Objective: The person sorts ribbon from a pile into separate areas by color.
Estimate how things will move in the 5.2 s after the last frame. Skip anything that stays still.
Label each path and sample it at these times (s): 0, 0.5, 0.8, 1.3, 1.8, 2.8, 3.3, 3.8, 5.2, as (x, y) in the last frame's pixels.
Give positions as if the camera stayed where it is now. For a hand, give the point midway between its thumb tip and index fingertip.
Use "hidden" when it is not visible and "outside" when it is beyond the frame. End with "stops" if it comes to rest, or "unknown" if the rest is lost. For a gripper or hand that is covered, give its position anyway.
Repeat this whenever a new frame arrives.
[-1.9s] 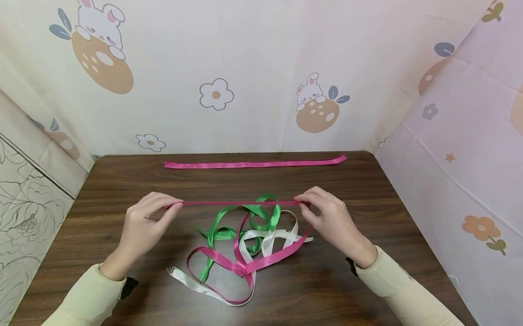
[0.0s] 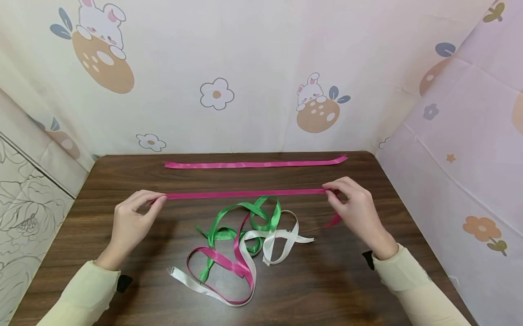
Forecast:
pink ribbon: (258, 193) (256, 191) (256, 188) (255, 184) (255, 181) (258, 177) (258, 174) stops
left hand: (171, 198) (168, 196) (167, 193) (167, 186) (168, 183) (178, 179) (179, 176) (182, 174) (185, 173)
right hand: (336, 191) (340, 188) (343, 186) (349, 182) (350, 179) (351, 175) (348, 173) (345, 171) (338, 168)

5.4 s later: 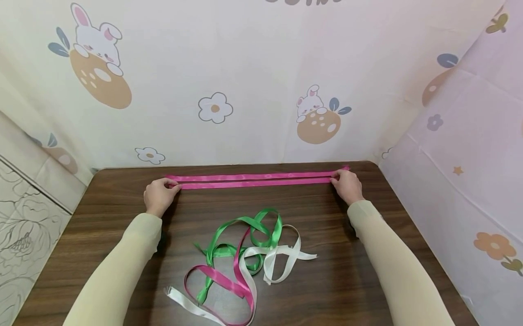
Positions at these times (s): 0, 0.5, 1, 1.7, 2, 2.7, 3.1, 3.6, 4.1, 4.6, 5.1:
left hand: (184, 185) (182, 186) (182, 186) (176, 177) (180, 179) (196, 192) (207, 207) (221, 223) (232, 237) (241, 243) (246, 246)
right hand: (341, 178) (342, 178) (344, 177) (351, 170) (350, 171) (333, 180) (315, 190) (295, 202) (272, 213) (261, 222) (256, 227)

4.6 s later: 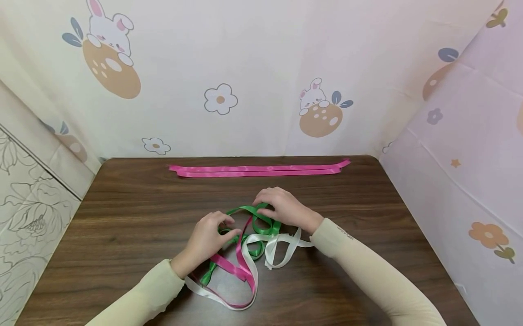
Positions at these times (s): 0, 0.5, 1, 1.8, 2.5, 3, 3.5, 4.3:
pink ribbon: (225, 302) (225, 302) (225, 302) (228, 305) (230, 299) (231, 289) (232, 265) (226, 218)
left hand: (244, 231) (249, 233) (250, 236) (244, 240) (238, 230) (236, 225) (235, 222) (230, 221)
right hand: (263, 211) (258, 216) (255, 222) (257, 224) (262, 220) (273, 212) (288, 204) (316, 190)

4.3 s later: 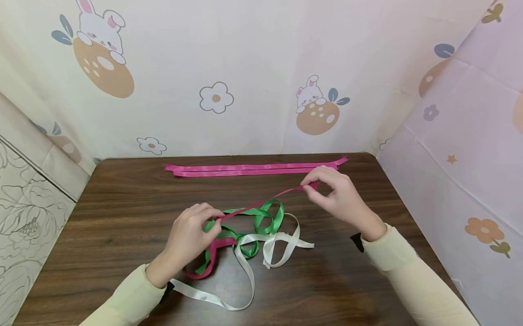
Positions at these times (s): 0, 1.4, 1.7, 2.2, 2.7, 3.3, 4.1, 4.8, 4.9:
pink ribbon: (223, 218) (241, 199) (247, 195) (255, 189) (257, 185) (259, 183) (258, 178) stops
left hand: (228, 221) (210, 213) (204, 210) (193, 205) (182, 201) (174, 196) (168, 183) (173, 179) (173, 179)
right hand: (313, 189) (348, 171) (356, 170) (367, 167) (374, 166) (379, 167) (372, 168) (364, 169) (364, 169)

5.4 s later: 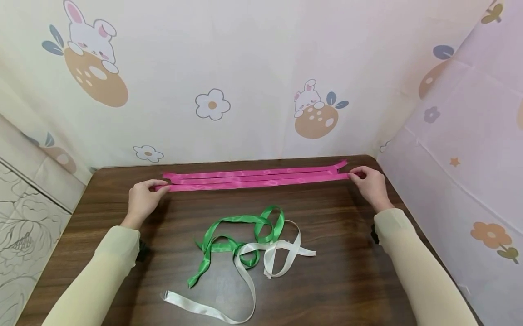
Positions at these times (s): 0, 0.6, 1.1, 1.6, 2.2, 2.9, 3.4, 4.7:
left hand: (174, 185) (177, 186) (177, 187) (177, 186) (171, 185) (173, 180) (183, 184) (209, 206)
right hand: (360, 174) (355, 175) (352, 177) (351, 177) (356, 174) (364, 171) (351, 173) (311, 193)

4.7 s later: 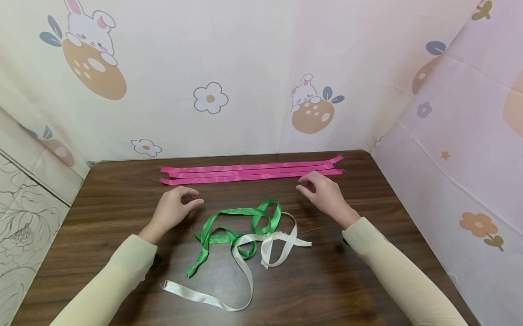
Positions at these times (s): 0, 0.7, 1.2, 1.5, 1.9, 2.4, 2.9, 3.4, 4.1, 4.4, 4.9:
green ribbon: (248, 211) (248, 211) (248, 211) (248, 211) (248, 211) (249, 213) (248, 209) (248, 204) (250, 197) (251, 193) (251, 191)
left hand: (207, 199) (218, 206) (224, 211) (228, 210) (234, 210) (242, 212) (243, 214) (237, 209) (228, 204) (222, 201) (216, 200)
right hand: (307, 186) (287, 194) (275, 201) (270, 208) (268, 214) (269, 213) (270, 207) (277, 202) (291, 191) (296, 188) (301, 184)

